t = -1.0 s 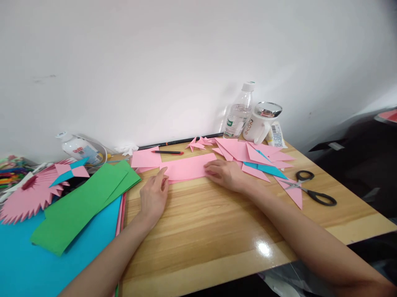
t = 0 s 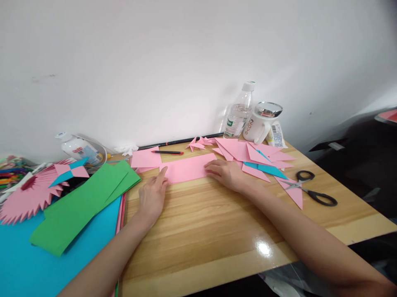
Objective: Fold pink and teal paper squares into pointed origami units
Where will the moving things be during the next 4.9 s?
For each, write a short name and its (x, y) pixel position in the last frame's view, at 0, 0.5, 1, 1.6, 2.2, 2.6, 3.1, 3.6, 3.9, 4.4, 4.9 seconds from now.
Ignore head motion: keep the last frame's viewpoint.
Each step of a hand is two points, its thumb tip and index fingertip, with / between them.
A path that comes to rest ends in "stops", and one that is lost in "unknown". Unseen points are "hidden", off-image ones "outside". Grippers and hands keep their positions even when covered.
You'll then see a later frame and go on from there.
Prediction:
pink rectangular paper sheet: (189, 168) (188, 168) (189, 172) (199, 217) (200, 220) (202, 214) (203, 219) (201, 220) (204, 220) stops
left hand: (181, 180)/(183, 168) (180, 178)/(187, 171) (187, 186)/(192, 186) (189, 243)/(201, 223) (189, 248)/(201, 233) (191, 234)/(197, 237) (197, 254)/(206, 233) (196, 245)/(206, 223) (196, 244)/(206, 222) (193, 244)/(199, 221) (194, 244)/(198, 219)
right hand: (225, 172)/(222, 172) (223, 175)/(221, 173) (230, 176)/(221, 173) (228, 233)/(229, 195) (223, 250)/(226, 253) (201, 247)/(209, 239) (204, 231)/(193, 211) (201, 216)/(196, 214) (203, 214)/(202, 212) (205, 213)/(205, 209) (205, 211)/(206, 209)

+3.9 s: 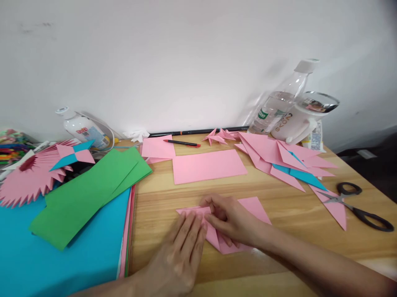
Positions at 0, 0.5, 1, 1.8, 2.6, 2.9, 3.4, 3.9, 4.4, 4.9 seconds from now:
pink rectangular paper sheet: (222, 224) (223, 224) (224, 224) (225, 224) (224, 224) (224, 223) (227, 208) stops
left hand: (213, 252)/(225, 227) (210, 252)/(218, 225) (210, 250)/(215, 223) (209, 247)/(214, 219) (209, 249)/(216, 218) (210, 245)/(216, 218) (213, 227)/(216, 208) stops
right hand: (221, 217)/(219, 214) (222, 216)/(222, 211) (223, 213)/(223, 210) (223, 212)/(222, 209) (223, 211)/(221, 208) (223, 209)/(222, 203) (228, 198)/(226, 196) (226, 199)/(229, 197) stops

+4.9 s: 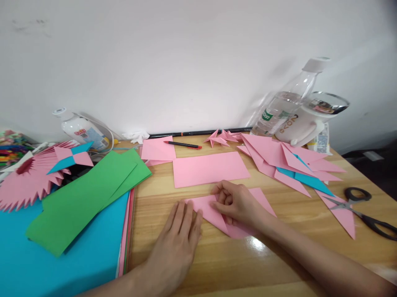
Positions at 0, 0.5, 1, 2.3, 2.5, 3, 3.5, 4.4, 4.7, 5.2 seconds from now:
pink rectangular paper sheet: (230, 212) (229, 212) (226, 211) (230, 211) (229, 212) (225, 214) (222, 208) (223, 210) (224, 211) (226, 212)
left hand: (211, 234)/(218, 212) (212, 229)/(217, 211) (215, 234)/(217, 212) outside/(242, 230) (219, 291)/(236, 228) (246, 217)/(245, 216) (239, 207)/(236, 186) (236, 207)/(247, 197) (241, 213)/(247, 200) (243, 213)/(252, 207)
right hand: (228, 203)/(231, 199) (229, 204)/(230, 207) (232, 202)/(224, 205) (283, 197)/(271, 190) (278, 202)/(269, 190) (271, 202)/(263, 191) (265, 207)/(253, 196) (268, 222)/(250, 209) (271, 225)/(253, 209) (279, 240)/(263, 219)

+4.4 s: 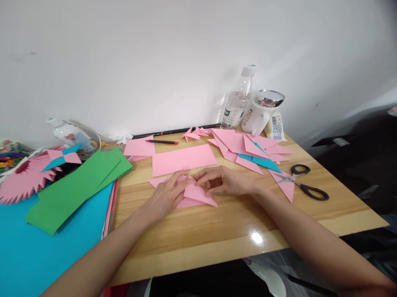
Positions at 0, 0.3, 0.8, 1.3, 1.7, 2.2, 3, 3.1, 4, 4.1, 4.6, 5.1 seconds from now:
left hand: (202, 190)/(212, 181) (207, 194)/(212, 184) (207, 193)/(216, 188) (208, 191)/(212, 183) (212, 194)/(213, 181) stops
right hand: (222, 196)/(211, 188) (222, 197)/(212, 188) (227, 207)/(219, 194) (224, 196)/(212, 193) (222, 199)/(211, 192) (223, 200)/(213, 193) (223, 199)/(213, 194) (223, 198)/(213, 194) (234, 199)/(234, 197) stops

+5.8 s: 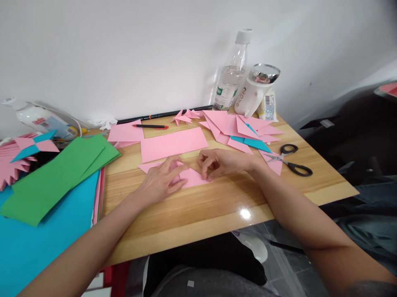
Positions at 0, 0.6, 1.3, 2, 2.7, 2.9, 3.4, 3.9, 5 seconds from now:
pink rectangular paper sheet: (186, 175) (186, 175) (186, 175) (177, 173) (176, 173) (175, 171) (176, 170) (175, 170) (176, 174)
left hand: (203, 179)/(206, 169) (202, 179)/(206, 168) (203, 180)/(206, 170) (200, 184)/(205, 188) (210, 188)/(212, 188) (210, 187)/(212, 187) (207, 189)/(215, 184) (206, 188)/(216, 182) (202, 181)/(210, 180)
right hand: (225, 181)/(222, 181) (226, 180)/(223, 181) (225, 180)/(222, 181) (231, 181)/(229, 184) (220, 176)/(222, 180) (215, 173)/(219, 177) (212, 175)/(217, 173) (200, 162)/(205, 157) (228, 179)/(227, 183)

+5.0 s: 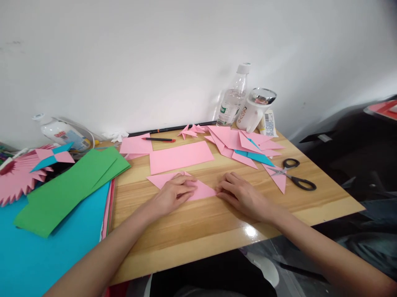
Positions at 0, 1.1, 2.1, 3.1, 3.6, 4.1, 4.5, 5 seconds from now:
left hand: (211, 193)/(219, 192) (205, 188)/(212, 183) (207, 192)/(211, 190) (209, 188)/(209, 178) (209, 187)/(210, 180) (209, 187)/(210, 179) (208, 187)/(206, 175) (183, 167)/(182, 157)
right hand: (236, 191)/(235, 195) (213, 220)/(207, 196) (213, 222)/(207, 197) (214, 209)/(212, 185) (201, 213)/(212, 184) (228, 224)/(239, 191) (238, 202)/(232, 190) (227, 183)/(227, 187)

